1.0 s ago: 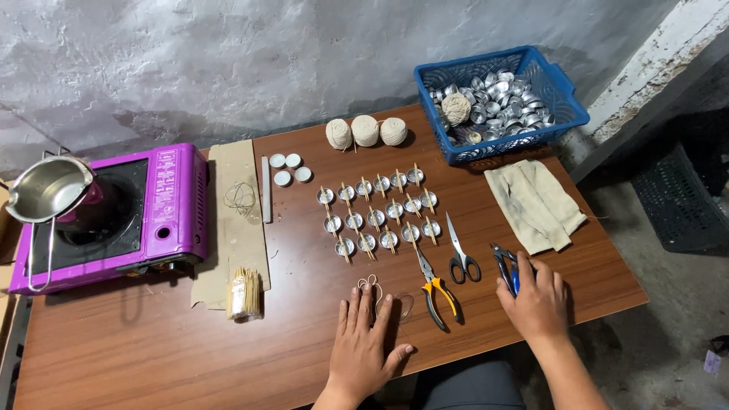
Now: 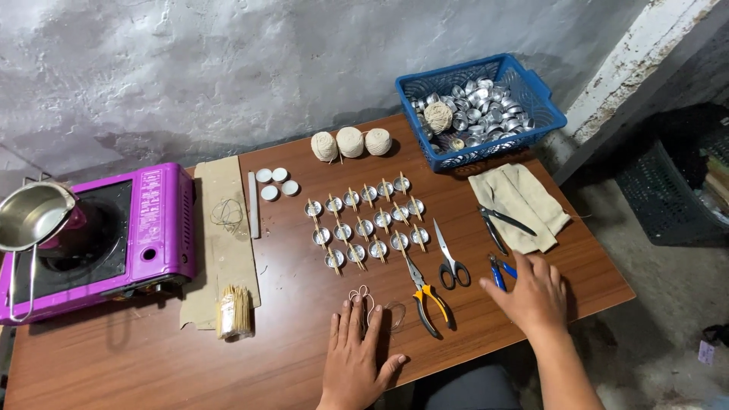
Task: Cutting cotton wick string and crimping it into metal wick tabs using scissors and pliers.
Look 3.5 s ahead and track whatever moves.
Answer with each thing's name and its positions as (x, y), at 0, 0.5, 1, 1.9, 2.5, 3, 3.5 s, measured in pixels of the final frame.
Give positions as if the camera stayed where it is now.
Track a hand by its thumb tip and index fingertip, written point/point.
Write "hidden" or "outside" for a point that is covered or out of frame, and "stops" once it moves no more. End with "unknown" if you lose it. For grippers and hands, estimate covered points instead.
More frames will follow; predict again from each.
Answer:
blue-handled cutters: (500, 271) (519, 219) (509, 212) stops
yellow and black needle-nose pliers: (424, 292) (424, 292) (424, 292) (424, 292) (462, 291) (493, 220) (489, 223)
left hand: (406, 355)/(379, 306) (406, 355)/(379, 306) (405, 354)/(379, 305) (406, 354)/(378, 306) (406, 355)/(379, 306) (381, 340)/(352, 305) (378, 349)/(366, 310)
right hand: (482, 280)/(516, 250) (507, 229)/(528, 210) (437, 284)/(460, 250) (476, 258)/(491, 232) (463, 314)/(468, 290) (487, 239)/(509, 217) (391, 324)/(381, 305)

